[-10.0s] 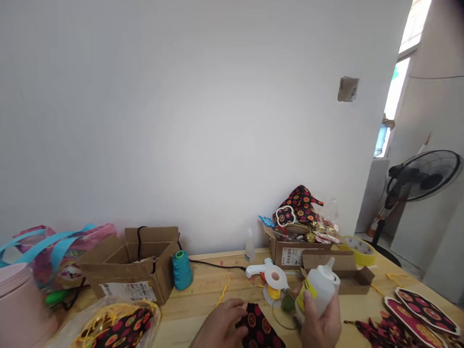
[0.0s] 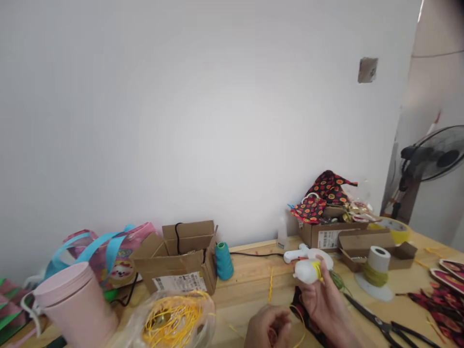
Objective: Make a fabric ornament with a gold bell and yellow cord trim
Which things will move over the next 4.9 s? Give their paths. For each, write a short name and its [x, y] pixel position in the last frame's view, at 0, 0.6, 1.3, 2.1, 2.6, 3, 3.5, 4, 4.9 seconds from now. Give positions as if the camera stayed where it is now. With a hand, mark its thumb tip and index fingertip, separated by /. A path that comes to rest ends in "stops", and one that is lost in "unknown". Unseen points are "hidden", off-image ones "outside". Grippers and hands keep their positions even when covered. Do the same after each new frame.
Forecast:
white glue bottle with yellow label: [307, 272] [297, 286] [299, 286] [295, 274] [293, 275] [287, 288] [282, 291] [285, 287] [280, 295]
wood-framed fabric ornament with gold bell: hidden outside outside outside outside outside [284, 347] outside outside
short piece of yellow cord: hidden [281, 339] [265, 293] [261, 295] [255, 298] stops
right hand: [318, 265]/[309, 257] [301, 277]/[298, 277] [302, 273]/[297, 275] [296, 269]/[292, 265] [289, 268]/[285, 266] [275, 297]/[278, 285] [271, 306]/[277, 294] [272, 294]/[278, 287] [269, 303]/[276, 295]

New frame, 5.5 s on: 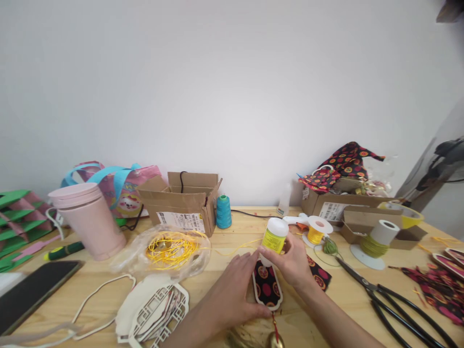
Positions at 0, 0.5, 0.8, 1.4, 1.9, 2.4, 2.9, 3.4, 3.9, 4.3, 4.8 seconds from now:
white glue bottle with yellow label: [273, 241] [272, 241] [273, 241] [272, 242] [273, 241] [275, 241] [296, 228] [285, 233] stops
left hand: [275, 322]/[269, 255] [275, 322]/[269, 255] [275, 321]/[269, 255] [274, 319]/[269, 260] [274, 320]/[269, 259] [274, 320]/[269, 257] [272, 322]/[258, 253] [186, 250]/[188, 252] [178, 245]/[172, 259] [178, 245]/[174, 258] [173, 237]/[170, 245]
right hand: [260, 247]/[268, 243] [261, 247]/[267, 242] [261, 248]/[268, 243] [259, 250]/[266, 243] [260, 248]/[267, 243] [262, 248]/[269, 242] [290, 222]/[289, 221] [283, 224]/[283, 221] stops

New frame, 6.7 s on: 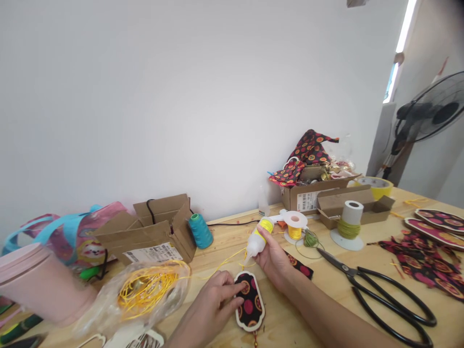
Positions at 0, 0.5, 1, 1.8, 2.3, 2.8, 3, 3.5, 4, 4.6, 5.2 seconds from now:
white glue bottle with yellow label: [259, 238] [260, 238] [258, 239] [258, 240] [255, 243] [245, 265] [245, 268] [243, 272] [245, 269] [246, 267] [243, 271]
left hand: [243, 297]/[251, 289] [233, 290]/[237, 270] [139, 287]/[142, 289] [148, 278]/[148, 288] [201, 265]/[203, 269] [232, 332]/[239, 336] [232, 336]/[241, 339] [234, 340]/[243, 343] [234, 343]/[243, 344] [235, 345]/[243, 346] [235, 347]/[243, 346]
right hand: [258, 226]/[257, 229] [258, 226]/[256, 228] [255, 229]/[256, 229] [256, 229]/[256, 230] [249, 239]/[251, 239] [235, 284]/[240, 272] [235, 287]/[241, 276] [234, 293]/[240, 282] [233, 291]/[243, 276] [233, 288]/[244, 275] [232, 293]/[242, 278]

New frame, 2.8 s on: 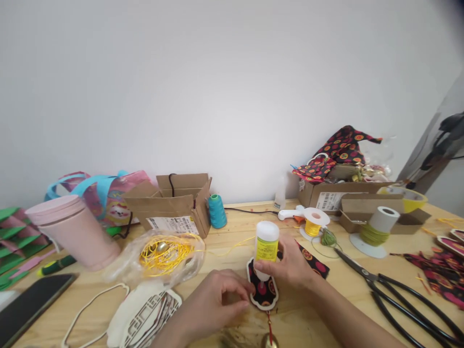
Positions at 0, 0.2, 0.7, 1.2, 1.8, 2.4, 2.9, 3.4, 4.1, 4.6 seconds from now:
white glue bottle with yellow label: [266, 248] [265, 251] [264, 254] [266, 252] [267, 250] [264, 254] [263, 255] [283, 224] [289, 224] [289, 223]
left hand: [248, 305]/[255, 310] [249, 309]/[258, 313] [250, 312]/[258, 317] [250, 315]/[258, 318] [250, 317]/[258, 319] [250, 319]/[258, 319] [251, 318]/[259, 320] [259, 288]/[262, 293] [258, 291]/[270, 282] [261, 305]/[271, 285]
right hand: [255, 264]/[260, 254] [254, 267]/[261, 258] [253, 272]/[260, 263] [253, 269]/[263, 258] [254, 267]/[264, 258] [253, 272]/[262, 259] [252, 273]/[261, 260] [276, 221]/[277, 222] [286, 214]/[285, 216] [285, 215]/[286, 216]

